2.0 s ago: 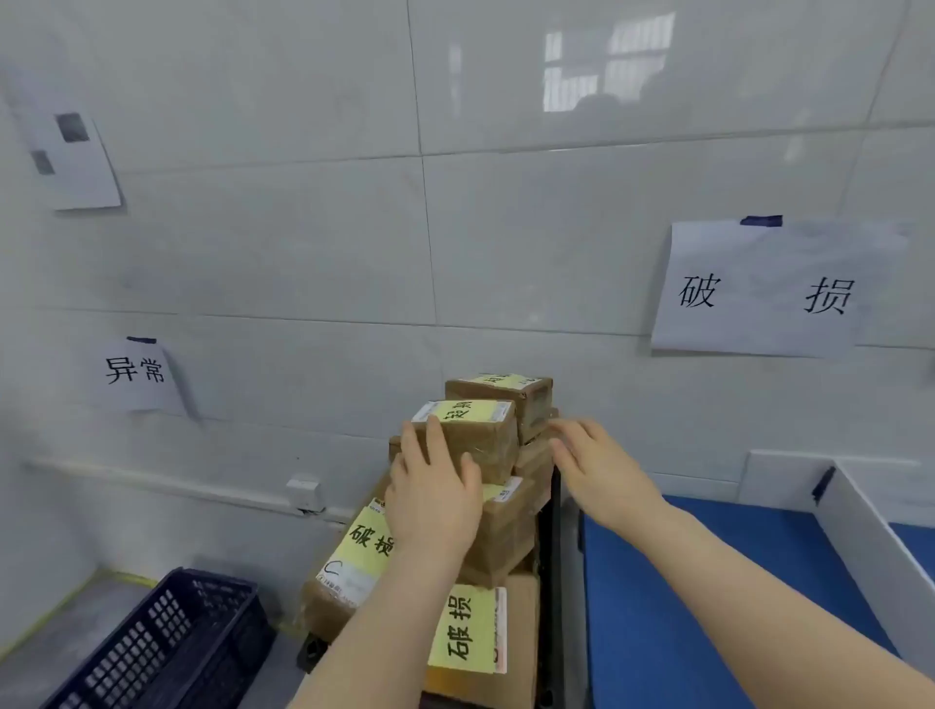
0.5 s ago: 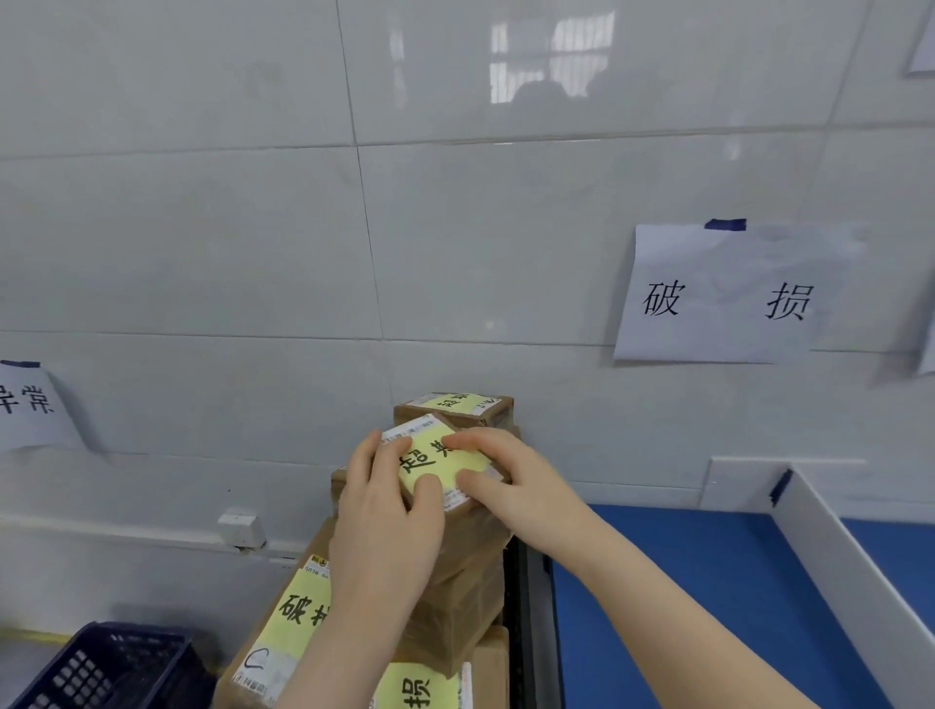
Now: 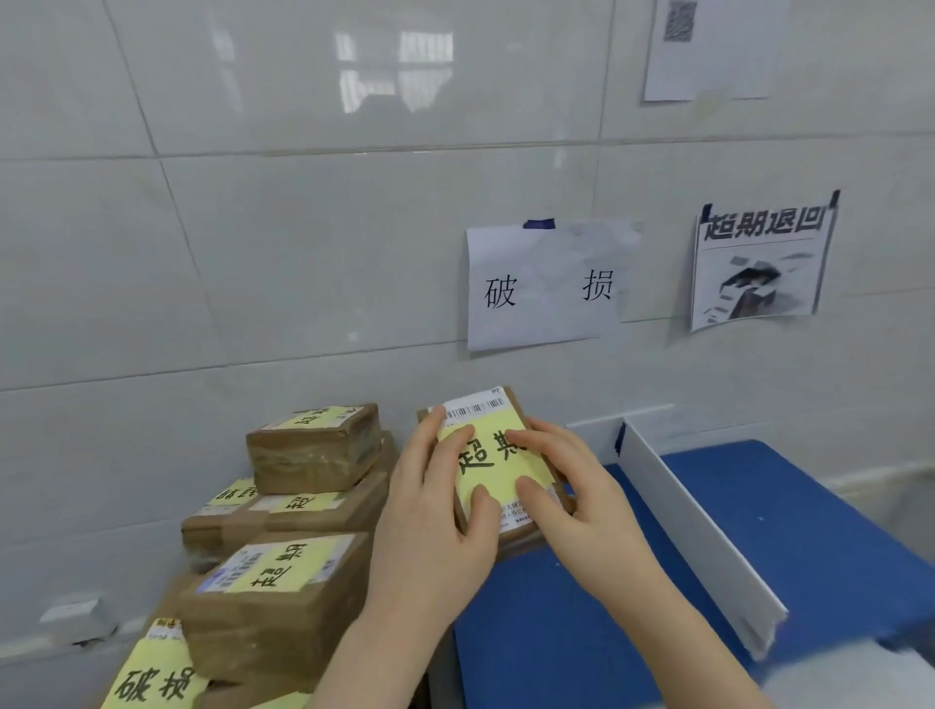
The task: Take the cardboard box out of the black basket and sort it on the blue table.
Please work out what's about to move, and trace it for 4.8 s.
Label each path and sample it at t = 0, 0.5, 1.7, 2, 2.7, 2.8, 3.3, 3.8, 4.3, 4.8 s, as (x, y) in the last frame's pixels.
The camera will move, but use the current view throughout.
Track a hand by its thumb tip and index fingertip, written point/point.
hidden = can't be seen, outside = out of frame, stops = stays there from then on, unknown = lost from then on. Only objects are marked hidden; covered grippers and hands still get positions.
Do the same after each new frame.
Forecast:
small cardboard box with yellow 超期 note: (489, 468) (805, 486) (816, 422) (781, 435) (721, 504) (721, 505) (687, 474) (669, 461) (665, 454) (665, 454)
left hand: (483, 483)/(472, 422) (807, 514)/(777, 448) (815, 439)/(788, 398) (768, 443)/(751, 411) (720, 510)/(700, 479) (725, 518)/(702, 488) (689, 478)/(668, 459) (680, 472)/(656, 451) (647, 426)/(637, 399) (571, 503)/(541, 478)
right hand: (521, 482)/(503, 437) (829, 508)/(817, 458) (836, 439)/(823, 405) (797, 446)/(785, 417) (745, 514)/(723, 487) (748, 520)/(724, 492) (707, 482)/(688, 462) (688, 465)/(668, 447) (714, 446)/(699, 432) (628, 464)/(600, 454)

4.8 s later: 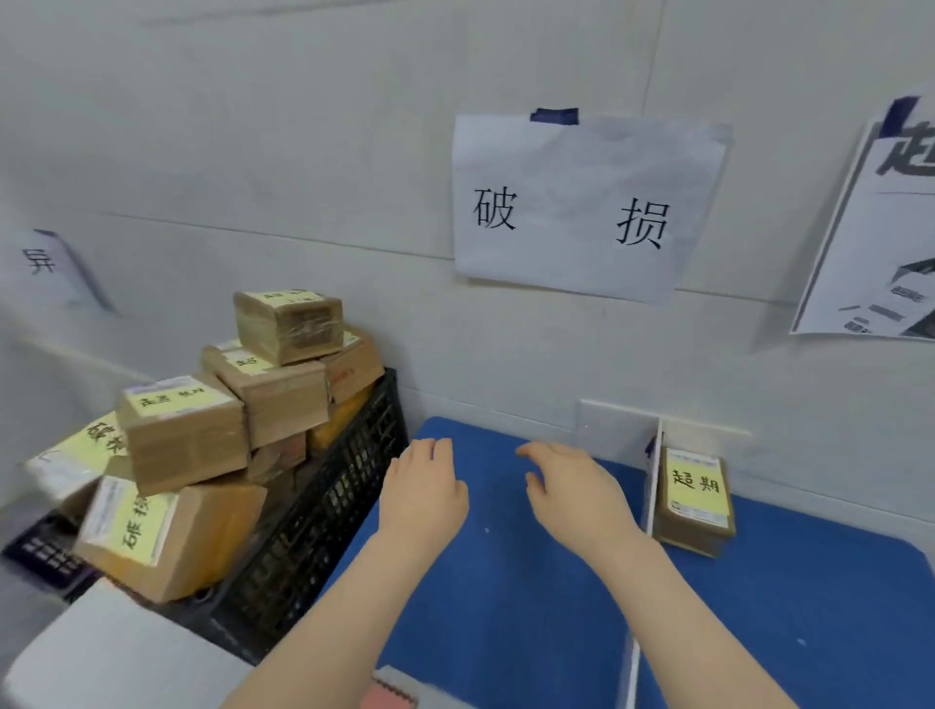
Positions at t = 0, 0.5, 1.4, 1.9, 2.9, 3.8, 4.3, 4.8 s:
cardboard box with 超期 note and blue-marked label: (181, 428) (181, 428) (168, 427) (130, 426) (361, 506) (810, 664) (921, 706) (852, 677)
left hand: (446, 469)/(442, 431) (283, 424)/(301, 392) (128, 409)/(134, 386) (99, 426)/(124, 386) (305, 549)/(370, 444) outside/(797, 594) outside/(892, 644) outside/(825, 642)
right hand: (535, 462)/(519, 437) (325, 431)/(319, 409) (183, 402)/(165, 389) (155, 413)/(128, 391) (391, 553)/(398, 485) outside/(883, 665) outside outside/(868, 669)

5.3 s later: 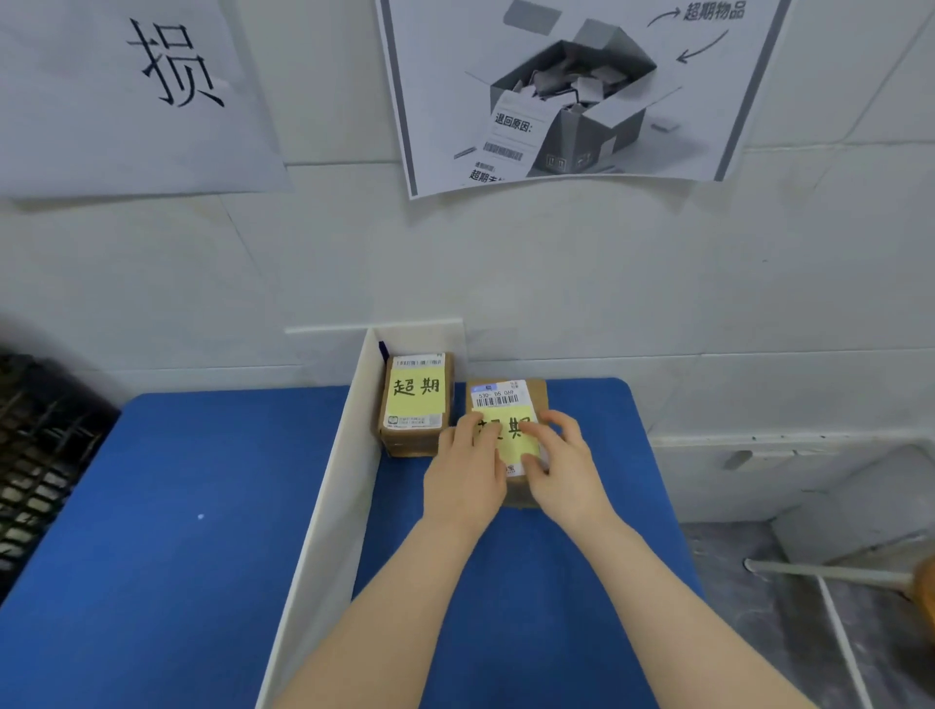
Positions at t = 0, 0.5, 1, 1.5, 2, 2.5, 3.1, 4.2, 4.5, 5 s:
cardboard box with 超期 note and blue-marked label: (508, 437) (493, 408) (485, 408) (499, 403) stops
wide cardboard box with yellow 破损 note: outside outside outside outside outside outside outside outside outside (241, 555)
left hand: (491, 450)/(492, 420) (470, 424)/(473, 395) (423, 368)/(421, 332) outside outside outside outside outside outside (126, 600)/(153, 531)
right hand: (528, 455)/(522, 422) (513, 417)/(508, 389) (484, 366)/(460, 342) outside outside outside outside outside outside (179, 596)/(182, 544)

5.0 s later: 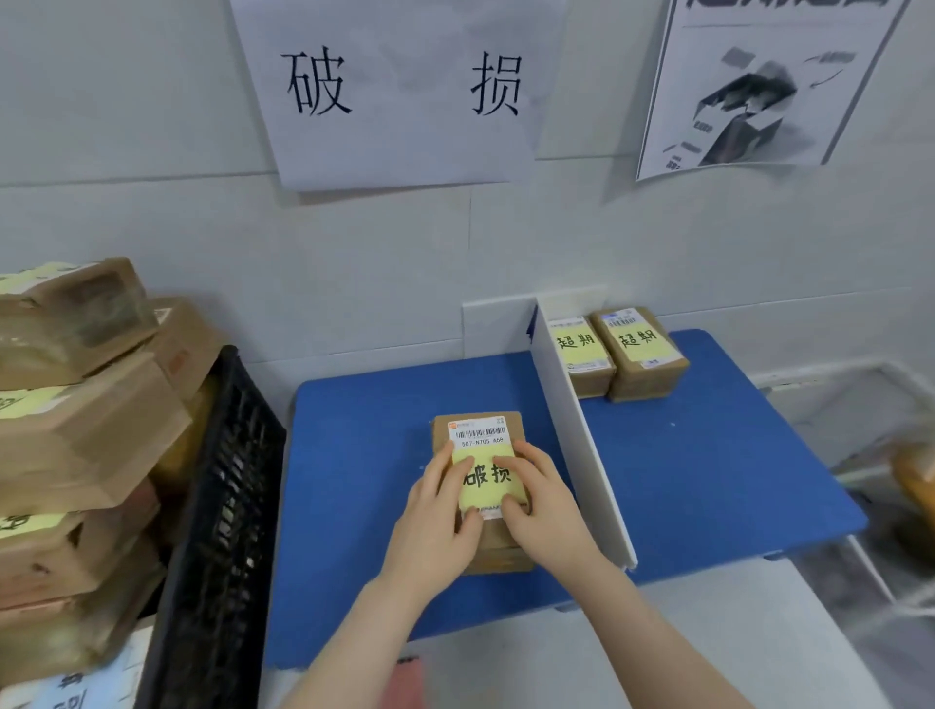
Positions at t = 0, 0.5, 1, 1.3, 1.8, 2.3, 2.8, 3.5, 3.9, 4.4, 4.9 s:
wide cardboard box with yellow 破损 note: (484, 485) (487, 450) (507, 383) (510, 373) (513, 364) stops
narrow cardboard box with yellow 破损 note: outside outside outside outside outside outside outside outside outside (134, 494) (429, 511)
left hand: (474, 501)/(473, 449) (484, 463)/(475, 417) (503, 384)/(490, 351) (509, 372)/(493, 341) (447, 384)/(431, 352) (164, 525)/(180, 473) outside outside outside (11, 656)/(49, 488) (423, 535)/(423, 479)
right hand: (505, 496)/(491, 459) (507, 449)/(493, 414) (521, 367)/(516, 359) (520, 357)/(518, 352) (497, 383)/(483, 342) (339, 502)/(288, 481) outside outside outside (63, 634)/(40, 516) (442, 546)/(423, 498)

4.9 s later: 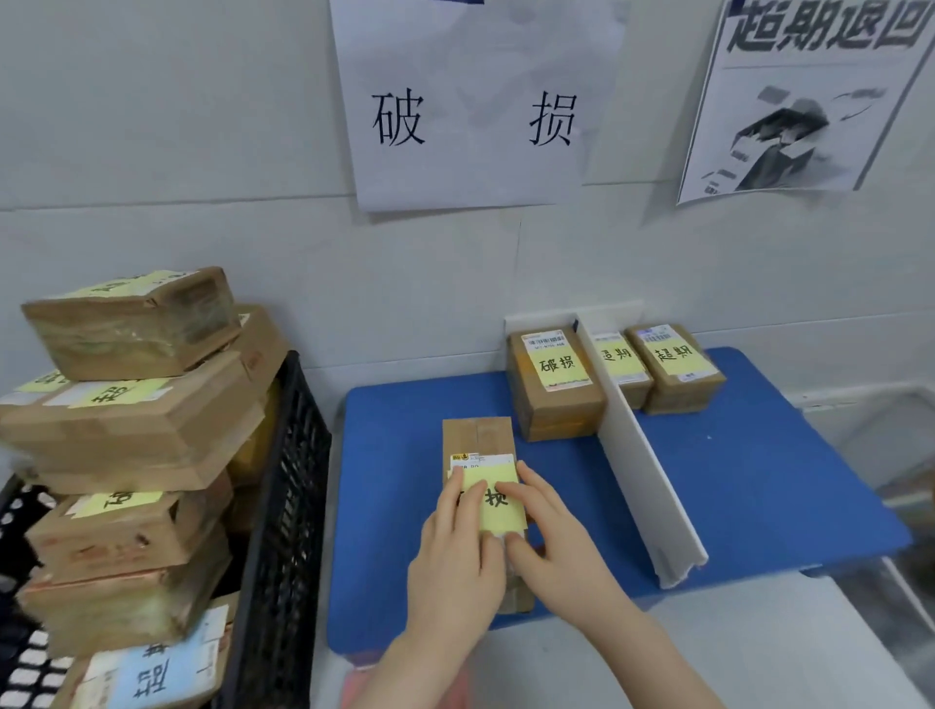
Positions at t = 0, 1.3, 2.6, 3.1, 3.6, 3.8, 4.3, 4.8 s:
narrow cardboard box with yellow 破损 note: (486, 504) (494, 391) (492, 381) stops
taped cardboard box with 超期 note and red-marked label: (134, 323) (134, 323) (134, 323) (155, 319) (164, 329) (132, 322) (289, 393) (622, 466)
left hand: (486, 524)/(483, 473) (482, 388)/(483, 367) (239, 411)/(248, 359) (65, 292)/(41, 266) (68, 306)/(73, 280) (49, 316)/(54, 273) (188, 444)/(209, 348) (677, 556)/(647, 442)
right hand: (505, 533)/(490, 487) (513, 401)/(493, 370) (384, 392)/(391, 340) (151, 236)/(133, 226) (148, 291)/(128, 280) (122, 307)/(97, 282) (266, 430)/(243, 374) (715, 519)/(720, 470)

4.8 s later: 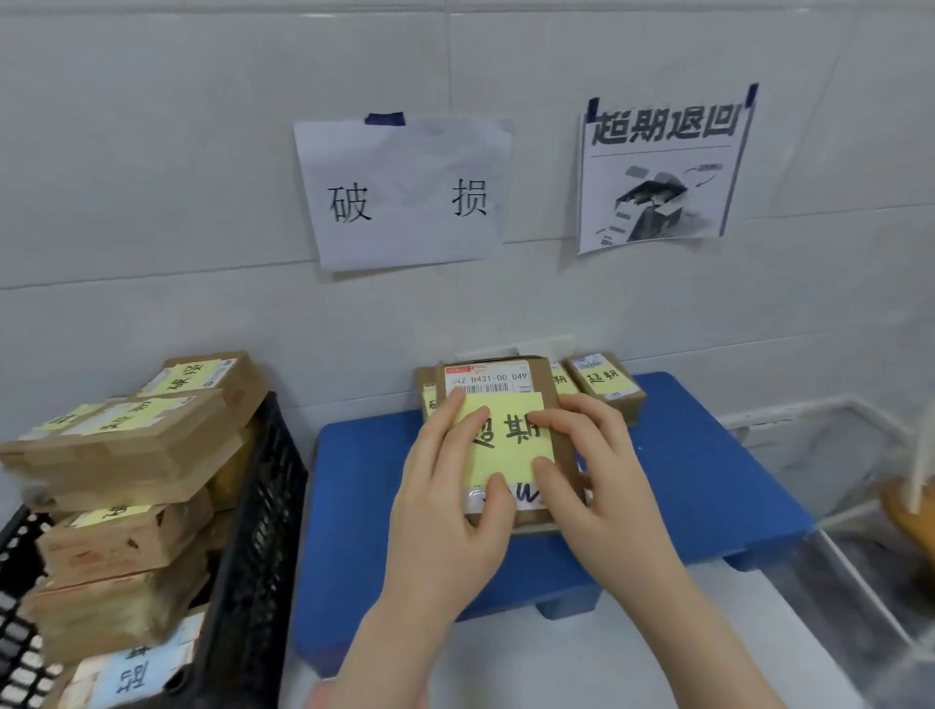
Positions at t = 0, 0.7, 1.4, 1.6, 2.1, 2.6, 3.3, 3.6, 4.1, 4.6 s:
taped cardboard box with 超期 note and red-marked label: (501, 441) (692, 399) (732, 460) (725, 461) (687, 404) (660, 377) (660, 366) (661, 367) (699, 359) hidden
left hand: (497, 474)/(489, 408) (698, 409)/(689, 363) (749, 464)/(732, 436) (741, 471)/(723, 442) (695, 418)/(682, 400) (653, 388)/(650, 367) (645, 382)/(645, 359) (639, 400)/(629, 375) (511, 413)/(482, 371) (256, 609)/(235, 546)
right hand: (537, 458)/(530, 419) (740, 413)/(743, 378) (761, 460)/(752, 439) (750, 470)/(738, 445) (704, 415)/(693, 393) (673, 386)/(660, 367) (666, 377)/(652, 362) (669, 374)/(654, 359) (570, 399)/(542, 377) (343, 561)/(314, 535)

